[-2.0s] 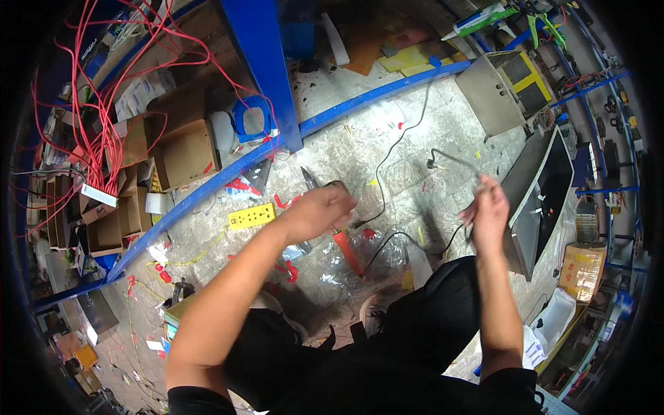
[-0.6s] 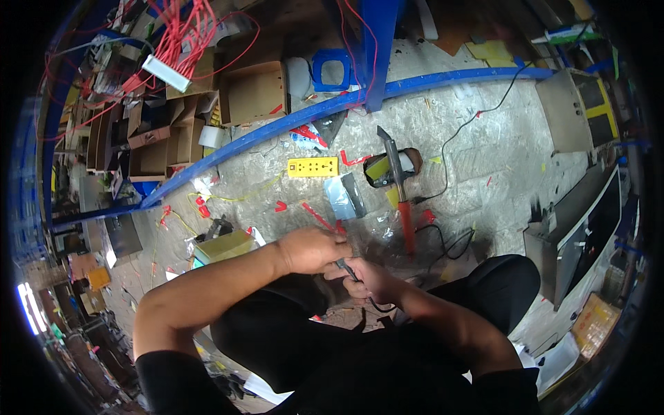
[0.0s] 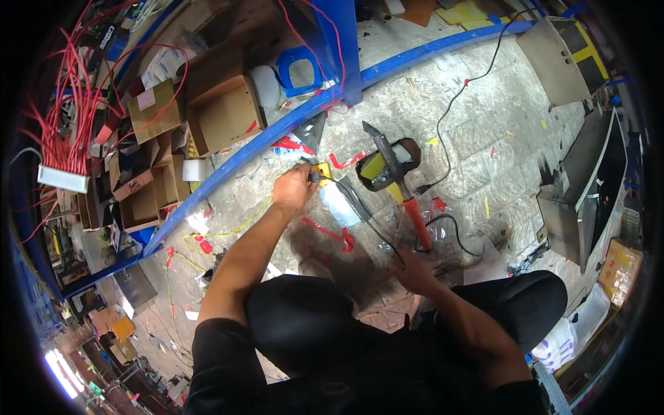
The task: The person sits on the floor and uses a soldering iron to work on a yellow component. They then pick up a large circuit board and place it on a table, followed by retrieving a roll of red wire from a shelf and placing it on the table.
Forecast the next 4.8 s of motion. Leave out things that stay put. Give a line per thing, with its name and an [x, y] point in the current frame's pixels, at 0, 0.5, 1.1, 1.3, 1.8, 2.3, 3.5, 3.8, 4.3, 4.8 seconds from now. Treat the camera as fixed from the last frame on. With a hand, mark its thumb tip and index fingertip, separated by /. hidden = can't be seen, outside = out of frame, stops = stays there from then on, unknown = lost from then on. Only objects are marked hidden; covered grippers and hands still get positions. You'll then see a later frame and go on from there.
soldering iron with orange handle: [403, 190] [403, 190] [403, 190] [403, 190] [403, 190] [403, 190] [409, 174] [407, 160] [414, 166] [409, 165]
black power plug with cord: [314, 177] [315, 174] [311, 176] [312, 176] [312, 176] [322, 175] [274, 193] stops
yellow power strip: [317, 173] [317, 173] [317, 173] [317, 173] [317, 173] [317, 173] [279, 186] [254, 202] [259, 197] [259, 197]
left hand: [315, 184]/[310, 173] [320, 182]/[313, 173] [313, 184]/[308, 175] [313, 184]/[307, 176] [314, 183]/[308, 175] [321, 183]/[317, 172] [267, 190]/[261, 182] [258, 222]/[238, 209] [239, 301]/[208, 288] [243, 316]/[218, 305]
right hand: [390, 269]/[396, 250] [389, 272]/[396, 258] [383, 272]/[387, 258] [382, 272]/[385, 258] [385, 262]/[385, 256] [383, 259]/[383, 263] [420, 216]/[432, 207] [427, 209]/[428, 208] [432, 208]/[435, 210] [429, 204]/[434, 208]

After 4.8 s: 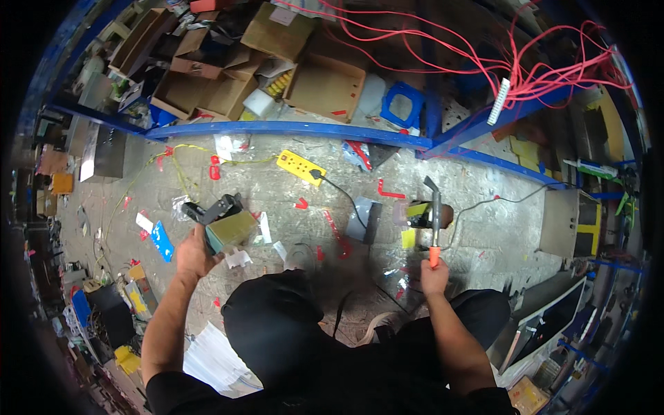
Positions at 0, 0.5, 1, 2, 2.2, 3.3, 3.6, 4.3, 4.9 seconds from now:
soldering iron with orange handle: [435, 225] [380, 210] [363, 199] [345, 242] [386, 244] [377, 192] [304, 196] [222, 233] [265, 227]
yellow battery pack with green circuit board: [229, 230] [232, 303] [244, 336] [273, 329] [261, 329] [250, 341] stops
dark cut-out container with yellow piece: [430, 215] [430, 215] [430, 215] [430, 215] [430, 215] [395, 211] [331, 212] [256, 215] [262, 214]
left hand: [219, 256]/[203, 231] [227, 333]/[203, 320] [246, 365]/[221, 357] [270, 353]/[243, 339] [259, 356]/[236, 348] [248, 363]/[227, 361] stops
right hand: [425, 261]/[426, 266] [396, 249]/[398, 253] [393, 238]/[396, 240] [395, 291]/[401, 285] [421, 285]/[425, 284] [419, 221]/[422, 202] [357, 222]/[355, 198] [260, 236]/[269, 225] [300, 248]/[315, 248]

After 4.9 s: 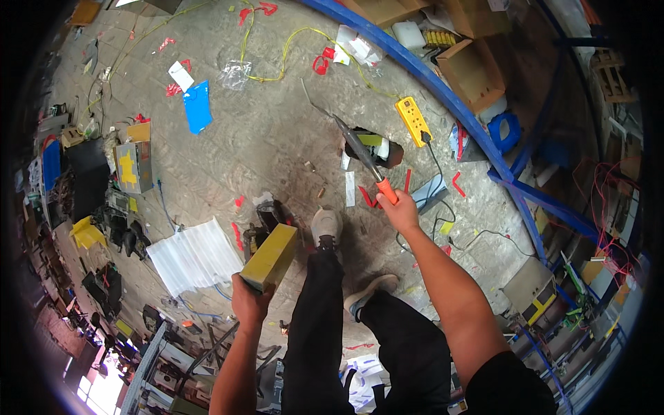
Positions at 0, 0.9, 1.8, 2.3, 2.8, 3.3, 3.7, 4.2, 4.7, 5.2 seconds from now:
soldering iron with orange handle: [366, 160] [382, 186] [382, 186] [382, 186] [382, 186] [382, 186] [382, 186] [382, 186] [382, 186] hidden
yellow battery pack with green circuit board: [270, 257] [267, 270] outside outside outside outside outside hidden hidden hidden
left hand: [272, 286]/[247, 280] [279, 305]/[249, 295] outside outside outside outside outside unknown
right hand: [381, 194]/[389, 200] [451, 272]/[461, 248] [525, 353]/[521, 339] [523, 352]/[518, 337] [485, 397]/[479, 375] [505, 376]/[502, 357] outside unknown

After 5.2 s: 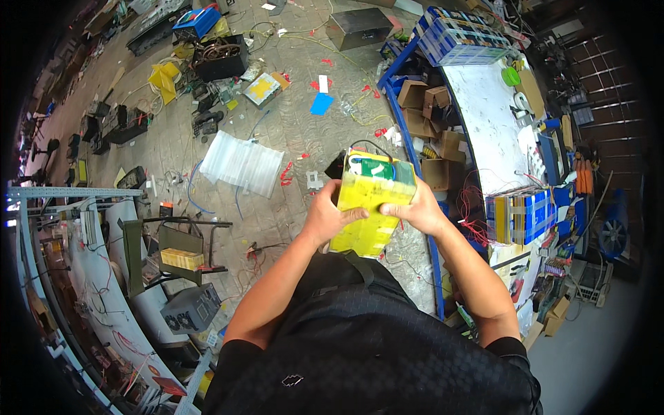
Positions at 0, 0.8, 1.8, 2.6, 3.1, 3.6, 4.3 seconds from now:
yellow battery pack with green circuit board: [371, 203] [355, 196] [327, 244] [331, 256] [291, 267] [216, 320] [132, 341]
left hand: [369, 214]/[349, 187] [356, 200]/[331, 179] [329, 262]/[302, 225] [325, 276]/[300, 237] [309, 288]/[272, 257] [237, 328]/[203, 313] [134, 343]/[128, 338]
right hand: [382, 211]/[386, 178] [369, 195]/[366, 172] [360, 260]/[362, 212] [359, 274]/[367, 224] [337, 283]/[321, 232] [244, 280]/[239, 271] [267, 283]/[276, 274]

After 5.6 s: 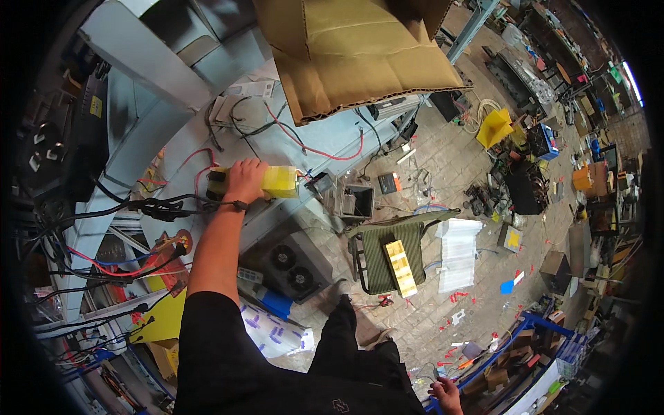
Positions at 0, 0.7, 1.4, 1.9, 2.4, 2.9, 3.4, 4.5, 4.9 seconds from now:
left hand: [262, 192]/[263, 171] [264, 182]/[267, 150] [288, 280]/[270, 260] [315, 341]/[305, 333] [334, 363]/[323, 354] [344, 358]/[332, 349] [340, 348]/[330, 337] [381, 318]/[373, 308] [444, 282]/[438, 275]
right hand: [435, 385]/[437, 378] [441, 380]/[442, 373] [440, 374]/[441, 367] [450, 367]/[451, 360] [447, 387]/[446, 384] [444, 397]/[441, 395] [440, 399]/[436, 396] [453, 402]/[450, 400] [460, 385]/[456, 385]

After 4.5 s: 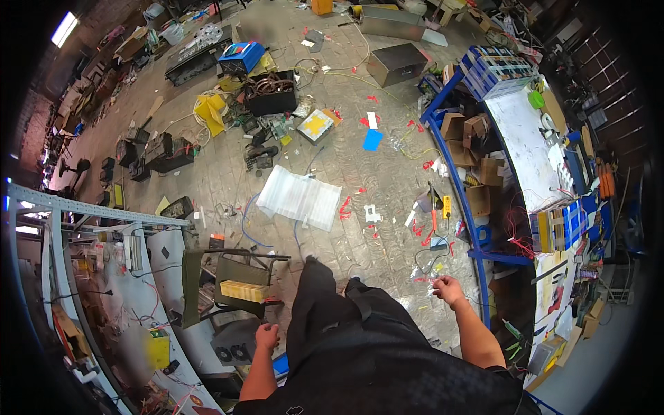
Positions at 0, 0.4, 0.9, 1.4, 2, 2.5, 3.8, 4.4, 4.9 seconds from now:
left hand: [276, 325]/[271, 323] [259, 266]/[257, 264] [318, 156]/[315, 151] [427, 60]/[418, 63] [418, 33]/[420, 39] [421, 38]/[425, 53] [503, 54]/[502, 62] [504, 48]/[506, 58] [505, 48]/[506, 57]
right hand: [435, 283]/[434, 282] [408, 275]/[411, 274] [448, 171]/[449, 170] [433, 59]/[418, 66] [422, 26]/[420, 32] [439, 61]/[444, 72] [477, 126]/[465, 117] [466, 125]/[457, 113] [471, 130]/[462, 121]

